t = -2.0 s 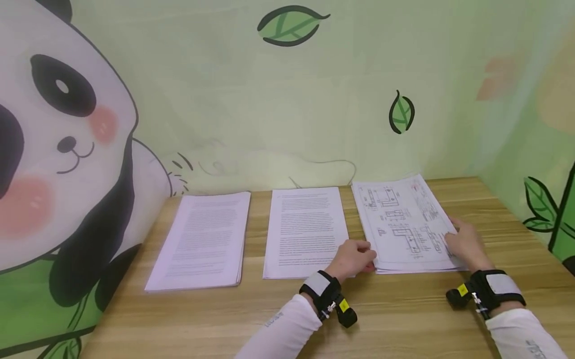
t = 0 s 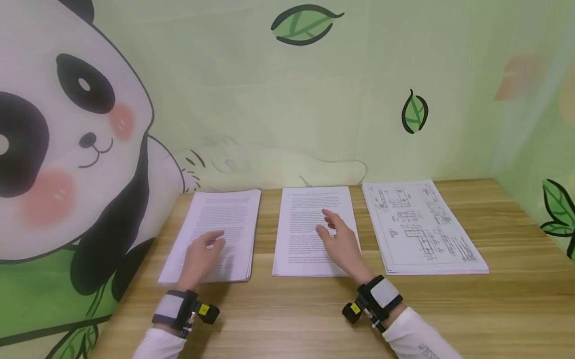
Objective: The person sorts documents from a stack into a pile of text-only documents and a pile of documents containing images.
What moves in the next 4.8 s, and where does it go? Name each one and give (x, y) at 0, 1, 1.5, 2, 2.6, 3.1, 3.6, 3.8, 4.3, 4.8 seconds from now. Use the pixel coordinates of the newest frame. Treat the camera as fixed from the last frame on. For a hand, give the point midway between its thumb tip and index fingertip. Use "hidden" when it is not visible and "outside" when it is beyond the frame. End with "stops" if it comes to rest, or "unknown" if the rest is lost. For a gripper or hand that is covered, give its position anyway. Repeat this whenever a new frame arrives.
full-page text sheet: (217, 229) (217, 229) (221, 233) (234, 231) (244, 217) (273, 205) (308, 216) (313, 219) (317, 227) (318, 229)
left hand: (225, 230) (201, 238) (206, 239) (215, 239) (210, 226) (238, 216) (269, 222) (275, 225) (279, 230) (278, 234)
right hand: (314, 215) (260, 237) (258, 238) (259, 239) (277, 230) (307, 222) (333, 225) (338, 229) (344, 233) (344, 240)

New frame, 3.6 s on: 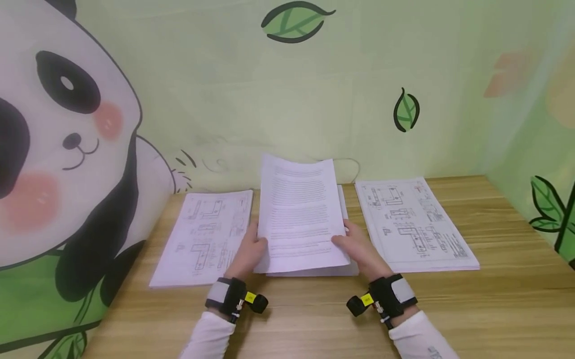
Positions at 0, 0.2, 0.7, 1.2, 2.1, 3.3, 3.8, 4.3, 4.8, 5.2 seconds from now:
full-page text sheet: (301, 215) (307, 219) (310, 226) stops
technical drawing sheet: (208, 236) (208, 236) (208, 236) (208, 236) (208, 236) (208, 236) (214, 236) (225, 235) (243, 215) (270, 207)
left hand: (262, 222) (268, 225) (272, 230) (272, 234) (235, 226) (193, 240) (201, 240) (210, 239) (209, 228) (233, 222)
right hand: (327, 224) (332, 228) (338, 232) (338, 239) (314, 223) (249, 239) (251, 239) (256, 245) (273, 231) (299, 224)

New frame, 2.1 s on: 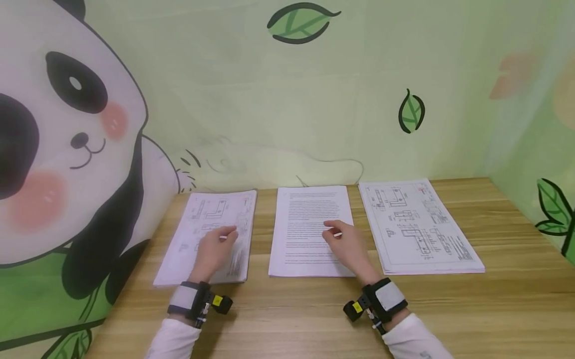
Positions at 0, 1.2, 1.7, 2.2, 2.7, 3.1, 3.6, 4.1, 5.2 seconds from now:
technical drawing sheet: (210, 229) (210, 229) (218, 235) (229, 234) (247, 215) (274, 208) (311, 204) (342, 203) (409, 215)
left hand: (238, 226) (197, 240) (205, 240) (214, 239) (213, 228) (236, 222) (274, 217) (307, 220) (365, 235)
right hand: (318, 224) (252, 239) (254, 239) (259, 246) (276, 231) (302, 225) (340, 218) (372, 218) unknown

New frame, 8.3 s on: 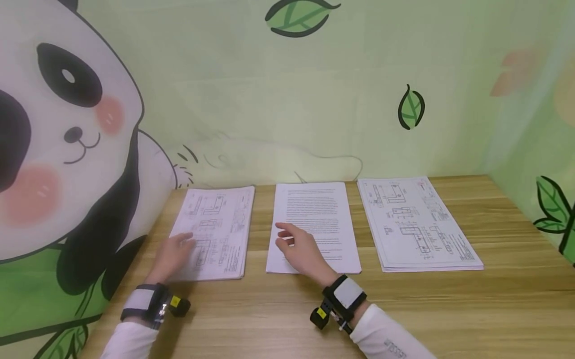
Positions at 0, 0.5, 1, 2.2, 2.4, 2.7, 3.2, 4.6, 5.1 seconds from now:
technical drawing sheet: (211, 231) (211, 231) (215, 231) (246, 207) (257, 202) (276, 201) (317, 199) (408, 210) (413, 219)
left hand: (198, 231) (190, 242) (197, 242) (216, 220) (228, 217) (245, 215) (280, 213) (363, 234) (372, 240)
right hand: (274, 228) (251, 240) (251, 238) (279, 228) (289, 226) (306, 216) (343, 210) (433, 217) (442, 221)

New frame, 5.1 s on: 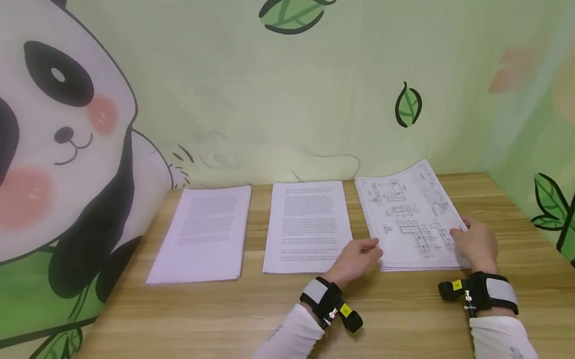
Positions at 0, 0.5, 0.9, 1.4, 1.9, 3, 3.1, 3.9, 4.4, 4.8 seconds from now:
partly filled text sheet: (205, 232) (205, 232) (205, 232) (205, 232) (205, 232) (205, 232) (205, 232) (211, 231) (226, 230) (232, 216)
left hand: (370, 239) (372, 241) (357, 229) (303, 210) (249, 210) (197, 228) (194, 229) (194, 233) (198, 230) (197, 223)
right hand: (440, 220) (434, 221) (424, 210) (381, 203) (328, 205) (245, 236) (241, 240) (246, 237) (249, 236) (259, 228)

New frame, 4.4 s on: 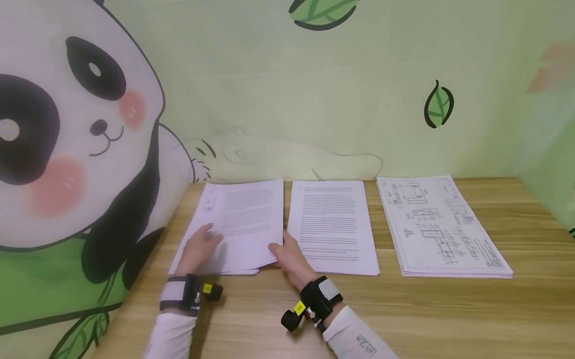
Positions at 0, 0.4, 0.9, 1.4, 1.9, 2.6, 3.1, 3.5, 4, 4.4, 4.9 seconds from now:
partly filled text sheet: (246, 225) (253, 212) (273, 196) (321, 197) (331, 216) (330, 224) stops
left hand: (219, 224) (217, 218) (243, 209) (279, 211) (289, 221) (286, 227) (283, 224) (254, 213) (215, 220) (207, 230) (209, 233)
right hand: (268, 232) (278, 225) (306, 214) (349, 207) (360, 218) (359, 221) (355, 217) (333, 210) (294, 219) (273, 227) (265, 233)

